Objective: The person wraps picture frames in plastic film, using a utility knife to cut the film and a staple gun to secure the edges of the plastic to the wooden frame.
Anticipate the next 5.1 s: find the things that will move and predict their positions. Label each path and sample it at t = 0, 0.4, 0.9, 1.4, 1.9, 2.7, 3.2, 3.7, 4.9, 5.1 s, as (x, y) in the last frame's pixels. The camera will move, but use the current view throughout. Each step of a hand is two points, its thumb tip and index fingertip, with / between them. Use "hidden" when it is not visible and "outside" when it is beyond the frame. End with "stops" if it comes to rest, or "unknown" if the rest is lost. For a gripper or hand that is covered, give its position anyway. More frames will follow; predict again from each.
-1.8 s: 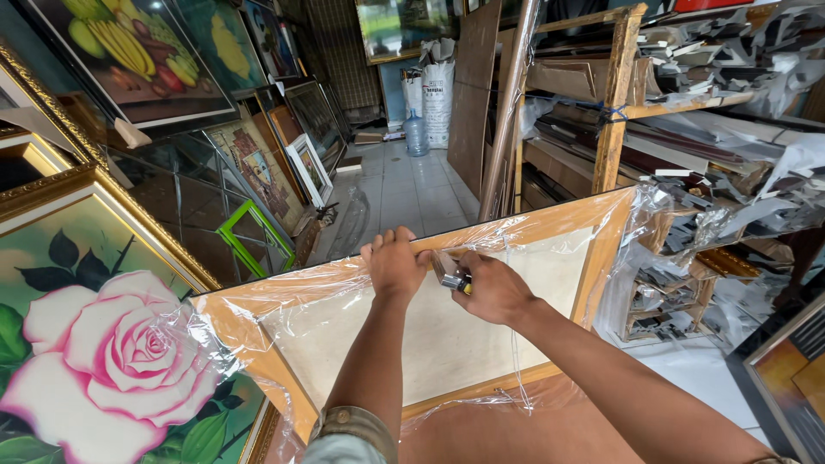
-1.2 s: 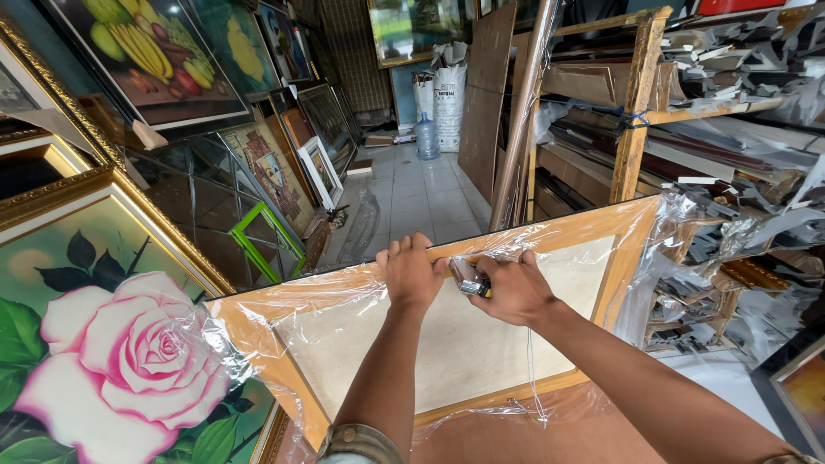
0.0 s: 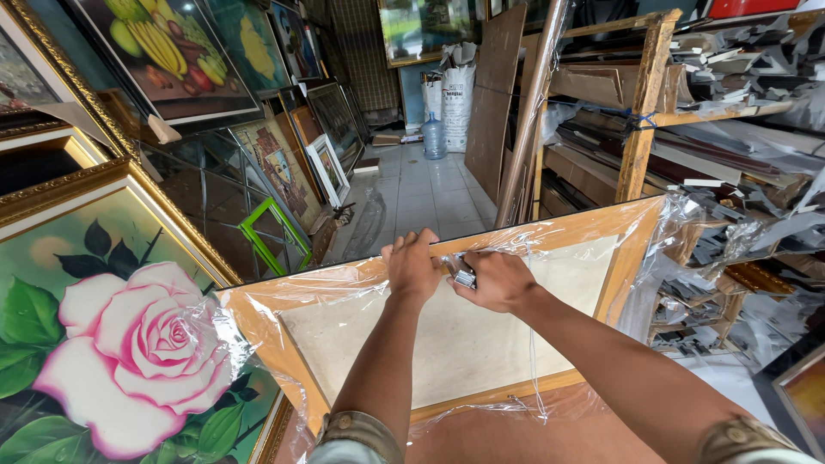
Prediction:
wooden picture frame wrapped in plastic film: (454, 329) (454, 322) (479, 325) (484, 331) (508, 348) (566, 296) (549, 311) (541, 307) (503, 283) (507, 284)
metal staple gun with black and yellow handle: (462, 273) (497, 309) outside outside outside hidden hidden hidden hidden hidden
left hand: (442, 261)/(441, 245) (441, 258)/(440, 241) (455, 261)/(462, 243) (459, 265)/(463, 244) (487, 309)/(475, 289) (454, 364)/(424, 317) (417, 276)/(375, 238) (315, 286)/(352, 293) (383, 213)/(389, 184) (383, 198)/(392, 186)
right hand: (443, 291)/(466, 275) (470, 320)/(496, 322) outside (643, 458)/outside (733, 345)/(632, 347) (601, 268)/(606, 277) (501, 219)/(553, 223) (532, 202)/(557, 205) (454, 205)/(442, 172) (444, 170)/(437, 160)

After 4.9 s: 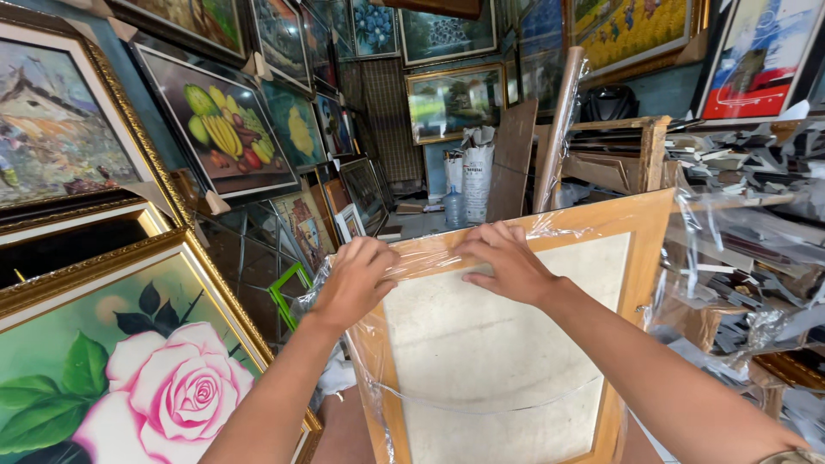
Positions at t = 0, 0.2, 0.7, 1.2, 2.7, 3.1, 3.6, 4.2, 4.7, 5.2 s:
left hand: (400, 288)/(406, 265) (400, 276)/(408, 267) (404, 268)/(407, 276) (421, 274)/(412, 271) (448, 262)/(440, 263) (452, 262)/(444, 264) (450, 261)/(432, 265) (451, 257)/(438, 261) (450, 250)/(440, 252) (467, 289)/(448, 280)
right hand: (459, 284)/(449, 257) (450, 257)/(444, 248) (444, 272)/(446, 258) (442, 266)/(446, 266) (448, 257)/(443, 254) (446, 261)/(448, 263) (447, 263)/(447, 264) (446, 255)/(477, 235) (484, 270)/(495, 271) outside

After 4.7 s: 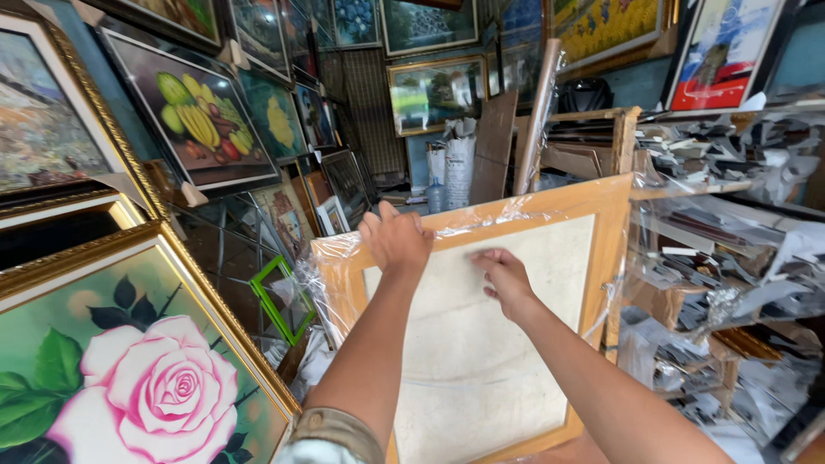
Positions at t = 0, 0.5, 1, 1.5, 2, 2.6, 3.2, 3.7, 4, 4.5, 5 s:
wooden picture frame wrapped in plastic film: (480, 342) (468, 336) (474, 329) (504, 323) (508, 344) (503, 351) (497, 358) stops
metal staple gun with black and yellow handle: hidden outside outside (587, 414) (506, 266) (494, 268) (534, 288) (527, 266) (507, 263) (481, 265) (478, 262)
left hand: (430, 235)/(421, 238) (447, 273)/(429, 265) (485, 318)/(467, 304) (455, 239)/(429, 222) (466, 253)/(452, 257) (459, 256)/(445, 264) (456, 262)/(462, 243) (457, 273)/(473, 251) (464, 258)/(462, 245) (465, 245)/(459, 248) (460, 252)/(448, 223)
right hand: (463, 254)/(474, 255) outside outside (582, 384)/(563, 405) (488, 283)/(499, 273) (479, 283)/(487, 270) (503, 304)/(510, 294) (515, 284)/(525, 272) (503, 286)/(512, 267) (473, 285)/(489, 266) (470, 276)/(488, 262)

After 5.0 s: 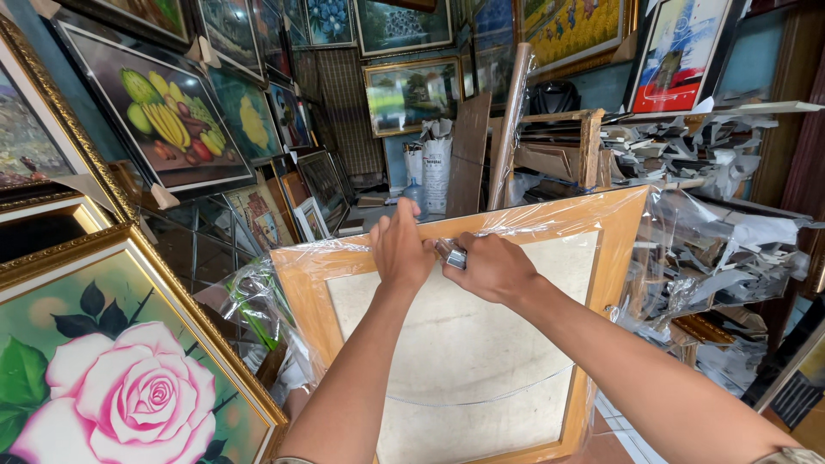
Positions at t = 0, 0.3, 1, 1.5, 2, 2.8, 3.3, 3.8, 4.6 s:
wooden picture frame wrapped in plastic film: (470, 351) (470, 351) (478, 333) (482, 323) (480, 354) (473, 352) (469, 354) (471, 350) (475, 333)
metal staple gun with black and yellow handle: (452, 255) (466, 260) outside outside hidden hidden hidden hidden hidden
right hand: (445, 271)/(464, 257) (445, 272)/(462, 262) outside outside (660, 317)/(696, 307) (738, 196)/(740, 183) (610, 232)/(595, 233) (558, 246)/(564, 226) (567, 227)/(562, 234)

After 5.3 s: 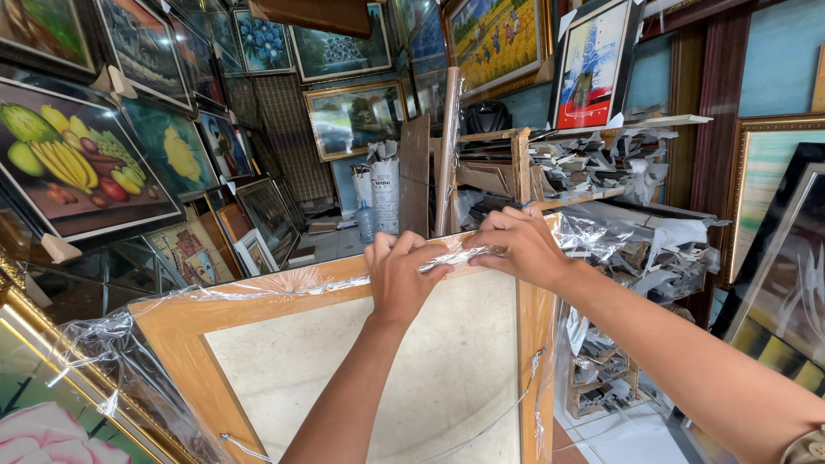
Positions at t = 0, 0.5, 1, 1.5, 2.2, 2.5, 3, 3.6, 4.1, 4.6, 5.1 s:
wooden picture frame wrapped in plastic film: (387, 380) (384, 383) (385, 380) (390, 379) (405, 384) (418, 382) (434, 374) (415, 372) (396, 406) (388, 409) (393, 385)
metal staple gun with black and yellow handle: hidden hidden hidden hidden outside outside outside (599, 445) (524, 279) (508, 275) (524, 347)
left hand: (456, 269)/(452, 256) (456, 259)/(457, 263) (452, 272)/(450, 270) (465, 257)/(442, 237) (470, 268)/(438, 239) (505, 355)/(476, 327) (494, 314)/(467, 292) (485, 253)/(461, 240) (477, 263)/(453, 248) (471, 264)/(452, 247) (432, 251)/(419, 239)
right hand: (459, 267)/(459, 251) (464, 255)/(460, 257) (462, 258)/(465, 263) (468, 253)/(465, 260) (570, 424)/(549, 424) outside outside (584, 428)/(581, 443) (505, 297)/(519, 286) (500, 292)/(516, 281) (501, 343)/(491, 332)

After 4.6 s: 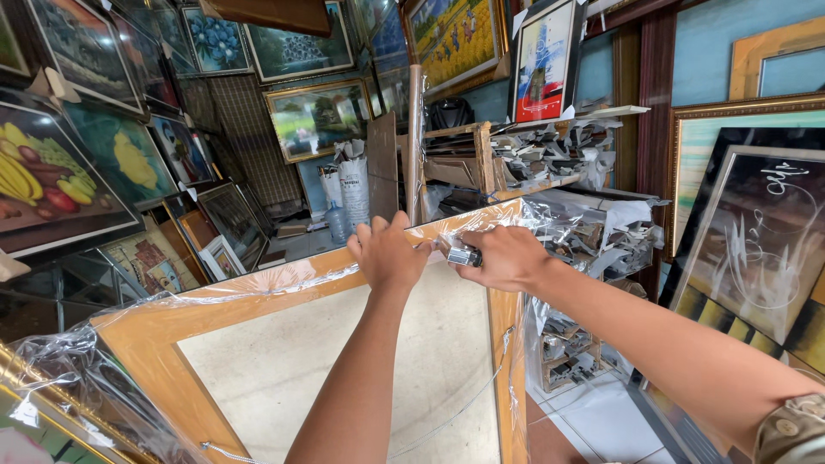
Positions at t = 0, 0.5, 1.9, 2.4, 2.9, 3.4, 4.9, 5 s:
wooden picture frame wrapped in plastic film: (361, 387) (365, 365) (358, 378) (374, 358) (406, 346) (353, 346) (304, 386) (303, 386)
metal staple gun with black and yellow handle: (458, 253) (471, 311) (434, 280) outside outside outside hidden hidden
left hand: (431, 249)/(412, 234) (394, 240)/(382, 229) (390, 265)/(381, 234) (403, 266)/(375, 248) (402, 277)/(385, 260) (355, 278)/(354, 222) (375, 288)/(358, 252) (374, 288)/(358, 251)
right hand: (457, 272)/(472, 262) (459, 316)/(451, 309) (428, 296)/(442, 298) (552, 447)/outside outside (522, 345)/(509, 373) (446, 261)/(440, 240) (448, 252)/(442, 244)

